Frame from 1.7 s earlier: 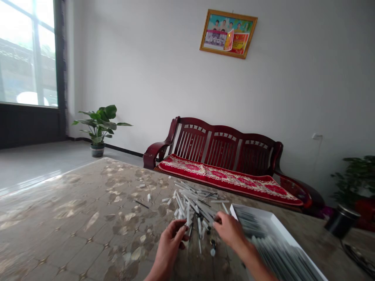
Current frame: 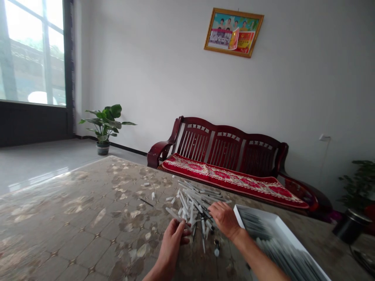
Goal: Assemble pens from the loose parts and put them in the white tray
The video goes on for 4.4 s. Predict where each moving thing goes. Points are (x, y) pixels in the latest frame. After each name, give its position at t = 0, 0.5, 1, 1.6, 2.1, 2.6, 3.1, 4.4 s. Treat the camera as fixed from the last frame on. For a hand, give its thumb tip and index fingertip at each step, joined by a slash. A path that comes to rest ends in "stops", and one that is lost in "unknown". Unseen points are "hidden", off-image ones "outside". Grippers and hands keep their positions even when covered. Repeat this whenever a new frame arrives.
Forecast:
translucent pen barrel: (175, 216) (180, 223) (184, 224) (183, 227) (181, 223) (183, 226) (185, 228) (188, 231)
small black pen tip: hidden hidden hidden hidden hidden (216, 232) (205, 234) hidden
left hand: (187, 218)/(187, 225) (189, 221)/(187, 226) (196, 228)/(191, 228) (191, 226)/(189, 227) (187, 223)/(188, 223) (191, 227)/(189, 227) (195, 230)/(191, 228) (201, 234)/(195, 234)
right hand: (213, 211)/(210, 213) (208, 239)/(198, 234) (206, 241)/(199, 236) (208, 243)/(209, 220) (220, 240)/(215, 239) (217, 235)/(214, 235) (207, 234)/(207, 234) (207, 235)/(204, 247)

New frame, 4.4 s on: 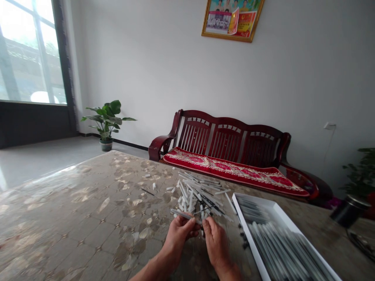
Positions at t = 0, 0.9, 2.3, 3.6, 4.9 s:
translucent pen barrel: (186, 216) (186, 217) (183, 211) (189, 213) (201, 223)
left hand: (198, 218)/(193, 219) (197, 218)/(193, 219) (190, 210)/(191, 215) (184, 215)/(189, 211) (194, 222)/(198, 223)
right hand: (204, 220)/(202, 230) (203, 220)/(201, 228) (211, 213)/(207, 223) (211, 220)/(208, 220) (208, 226)/(203, 225)

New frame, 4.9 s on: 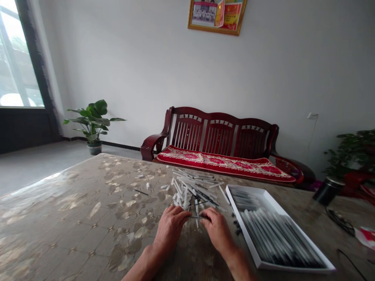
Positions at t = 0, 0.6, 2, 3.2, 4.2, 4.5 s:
translucent pen barrel: (195, 217) (216, 203) hidden hidden hidden hidden
left hand: (189, 217)/(192, 217) (178, 208)/(178, 197) (169, 204)/(171, 199) (173, 197)/(174, 204) (174, 202)/(173, 203) (173, 201)/(173, 200)
right hand: (202, 219)/(198, 218) (225, 207)/(221, 206) (189, 201)/(185, 205) (195, 204)/(192, 209) (196, 203)/(198, 201) (201, 202)/(201, 198)

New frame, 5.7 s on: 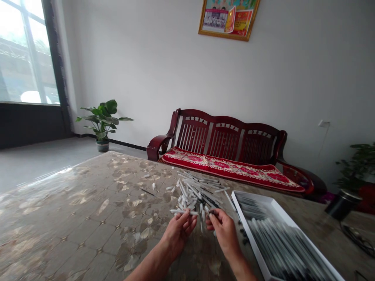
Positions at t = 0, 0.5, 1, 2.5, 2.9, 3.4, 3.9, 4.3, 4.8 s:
left hand: (190, 210)/(187, 213) (192, 213)/(189, 214) (193, 214)/(189, 214) (197, 216)/(193, 217) (198, 216)/(193, 217) (198, 217)/(193, 218) (191, 208)/(191, 216) (187, 212)/(190, 213) (187, 214)/(190, 213)
right hand: (209, 213)/(208, 214) (203, 216)/(203, 216) (204, 217)/(202, 217) (204, 217)/(203, 227) (205, 216)/(203, 228) (205, 214)/(201, 229) (222, 217)/(214, 212) (209, 219)/(201, 213) (210, 219)/(205, 217)

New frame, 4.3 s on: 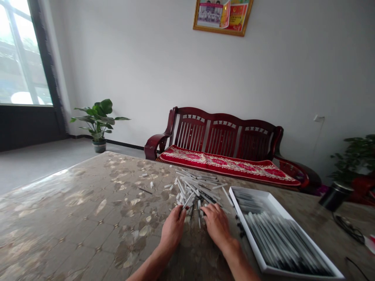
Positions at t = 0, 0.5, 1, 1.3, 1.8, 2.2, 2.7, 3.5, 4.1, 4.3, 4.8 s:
translucent pen barrel: (186, 203) (189, 207) (194, 210) (195, 211) (198, 210) (198, 213) (202, 216) (252, 196) hidden hidden hidden
left hand: (185, 209)/(188, 210) (185, 211)/(188, 210) (188, 215)/(193, 211) (189, 215)/(194, 212) (190, 214)/(193, 210) (191, 216)/(195, 213) (192, 217)/(198, 215) (182, 207)/(184, 197) (177, 206)/(180, 198) (176, 206)/(179, 197) (178, 207)/(182, 199)
right hand: (207, 214)/(199, 210) (208, 215)/(203, 213) (213, 205)/(212, 204) (212, 205)/(211, 205) (212, 210)/(208, 207) (211, 213)/(204, 210) (210, 218)/(205, 220) (255, 197)/(250, 196) (258, 198)/(252, 197) (242, 193)/(238, 192) (219, 206)/(218, 205)

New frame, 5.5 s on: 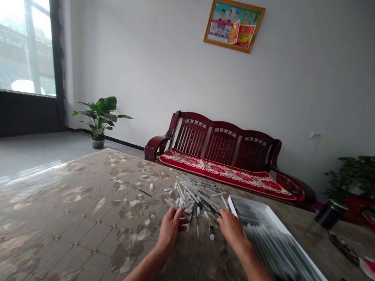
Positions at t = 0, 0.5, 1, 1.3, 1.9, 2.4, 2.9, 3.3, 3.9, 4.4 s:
translucent pen barrel: (175, 207) (172, 207) (170, 207) (172, 208) (174, 208) (178, 210) (178, 209) (180, 214) (184, 219) (185, 218)
small black pen tip: hidden hidden hidden hidden hidden hidden hidden (212, 218) (205, 220) (203, 221)
left hand: (184, 206)/(184, 213) (184, 207)/(180, 209) (179, 206)/(176, 209) (180, 207)/(177, 210) (185, 207)/(180, 211) (187, 210)/(184, 211) (185, 210)/(183, 210) (188, 213)/(185, 214) (194, 219)/(190, 218) (196, 219)/(191, 220)
right hand: (215, 218)/(214, 214) (225, 218)/(222, 217) (211, 225)/(207, 226) (211, 226)/(207, 227) (213, 224)/(208, 226) (213, 216)/(207, 212) (217, 227)/(207, 225) (213, 221)/(209, 219) (203, 221)/(202, 220) (204, 222)/(201, 222)

